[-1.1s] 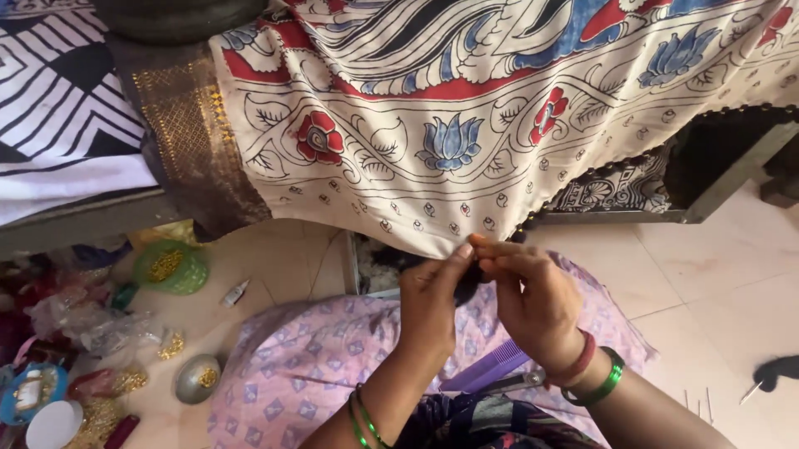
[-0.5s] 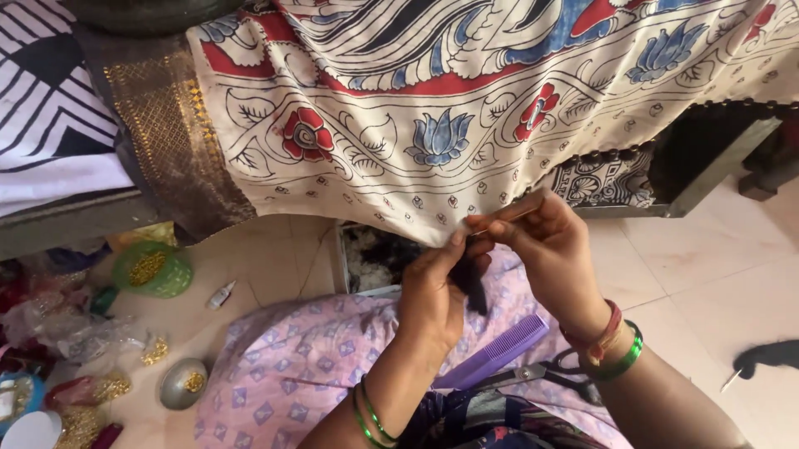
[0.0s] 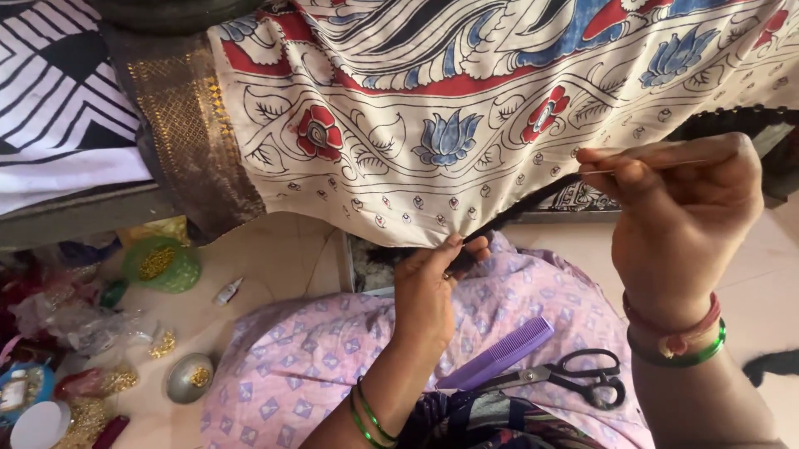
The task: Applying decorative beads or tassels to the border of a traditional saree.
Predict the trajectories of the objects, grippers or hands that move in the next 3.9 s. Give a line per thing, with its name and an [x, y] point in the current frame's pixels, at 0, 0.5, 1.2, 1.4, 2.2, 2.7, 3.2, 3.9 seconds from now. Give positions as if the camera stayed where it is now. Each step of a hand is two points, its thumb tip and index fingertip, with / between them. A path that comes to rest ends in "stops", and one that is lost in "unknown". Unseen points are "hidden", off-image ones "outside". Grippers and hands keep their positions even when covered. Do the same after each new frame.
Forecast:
cream floral printed saree: [447, 122] [449, 122] [448, 121] [446, 118] [437, 97] [430, 91] stops
black thread tassel: [464, 259] [506, 301] [465, 292] [459, 251] [453, 244] [443, 257] [448, 267] [445, 256]
purple plastic comb: [497, 354] [497, 354] [497, 354] [497, 354] [506, 324] [552, 280] [534, 267] [530, 276]
left hand: [451, 238]/[464, 243] [457, 252]/[459, 237] [447, 263]/[442, 247] [464, 237]/[465, 228] [452, 219]/[459, 223] [445, 217]/[450, 222] [446, 218]/[447, 217] [446, 221]/[452, 223]
right hand: [632, 152]/[659, 153] [598, 305]/[577, 317] [466, 240]/[456, 251] [473, 252]/[460, 261] [512, 301]/[494, 292] [519, 246]/[493, 247] [514, 239]/[489, 233] [531, 270]/[493, 255]

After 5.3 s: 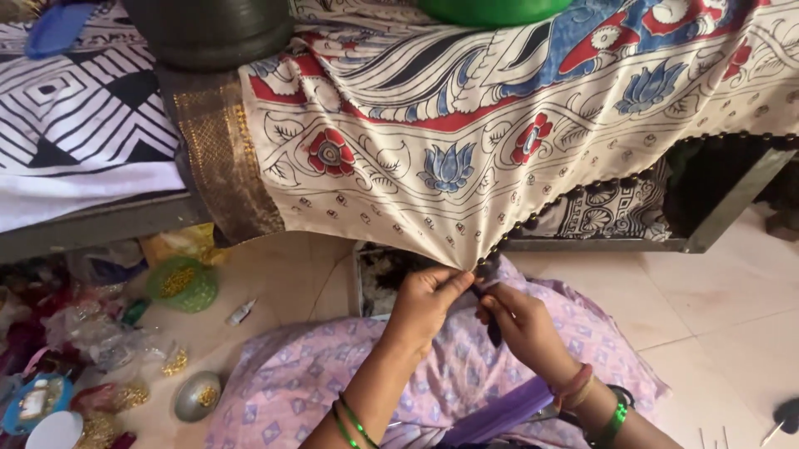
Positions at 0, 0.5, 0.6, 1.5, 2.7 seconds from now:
cream floral printed saree: [447, 147] [440, 147] [441, 144] [395, 154] [395, 154]
black thread tassel: [489, 312] [472, 270] [452, 294] [422, 235] hidden
left hand: [469, 276]/[478, 276] [460, 267]/[457, 266] [456, 266]/[450, 267] [442, 379]/[430, 350] [280, 367]/[293, 345]
right hand: [489, 300]/[486, 308] [506, 271]/[503, 269] [478, 309]/[475, 301] [611, 409]/[602, 396] [444, 289]/[443, 300]

